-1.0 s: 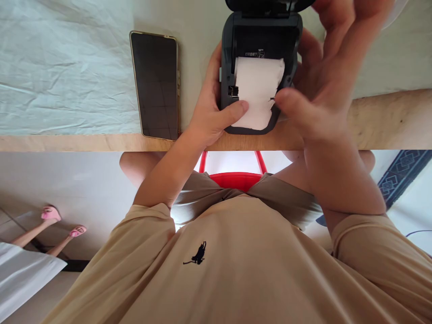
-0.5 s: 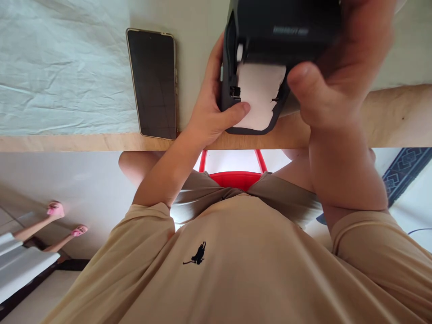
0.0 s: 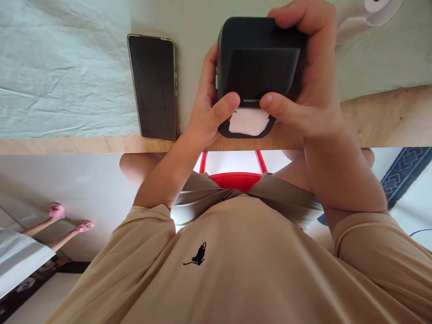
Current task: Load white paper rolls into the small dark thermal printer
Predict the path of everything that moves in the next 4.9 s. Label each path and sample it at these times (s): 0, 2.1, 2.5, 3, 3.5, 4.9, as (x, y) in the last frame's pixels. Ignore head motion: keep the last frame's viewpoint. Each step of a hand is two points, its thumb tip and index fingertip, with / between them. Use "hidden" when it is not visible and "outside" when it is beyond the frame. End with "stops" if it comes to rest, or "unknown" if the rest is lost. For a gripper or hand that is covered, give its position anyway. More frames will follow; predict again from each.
thin white paper roll with wide black core: (249, 121) (262, 71) (262, 78) (417, 17) (345, 11) (308, 37)
thick white paper roll with narrow core: (366, 16) (366, 16) (366, 16) (366, 16) hidden (357, 11)
left hand: (245, 95)/(234, 28) (237, 65)/(249, 35) (242, 76)/(254, 29) (235, 66)/(247, 32) (239, 65)/(245, 26) (233, 63)/(239, 27)

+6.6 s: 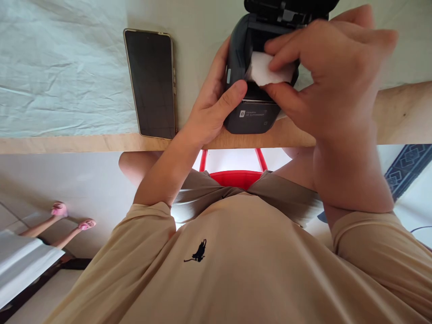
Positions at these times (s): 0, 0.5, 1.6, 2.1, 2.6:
thick white paper roll with narrow core: (270, 68) (250, 73) (262, 82) (257, 119) (251, 125)
left hand: (235, 93)/(242, 33) (228, 92)/(231, 42) (243, 124)/(223, 29) (225, 99)/(210, 55) (234, 114)/(230, 43)
right hand: (277, 87)/(274, 70) (258, 111)/(253, 97) unknown

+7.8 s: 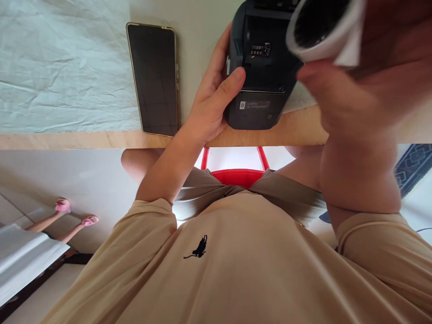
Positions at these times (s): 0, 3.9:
thin white paper roll with wide black core: (327, 29) (257, 114)
right hand: (329, 65)/outside (281, 92)/(291, 1)

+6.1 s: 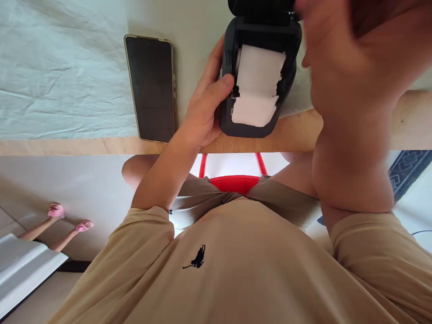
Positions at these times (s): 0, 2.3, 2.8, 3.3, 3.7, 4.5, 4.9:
thin white paper roll with wide black core: (260, 70) (315, 49) stops
thick white paper roll with narrow core: hidden hidden hidden (281, 61) (274, 73) (258, 82) (257, 85)
left hand: (224, 87)/(238, 40) (236, 70)/(245, 35) (235, 75)/(242, 43) (243, 82)/(245, 33) (248, 85)/(253, 41) (245, 101)/(232, 24) (240, 104)/(235, 42)

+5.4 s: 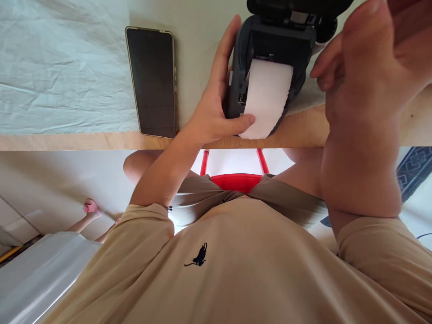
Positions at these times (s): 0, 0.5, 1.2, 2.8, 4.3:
thick white paper roll with narrow core: (269, 85) (258, 110) (253, 128) (267, 68) hidden
left hand: (246, 131)/(247, 20) (253, 118)/(239, 15) (245, 100)/(254, 40) (234, 76)/(244, 32) (241, 62)/(256, 21)

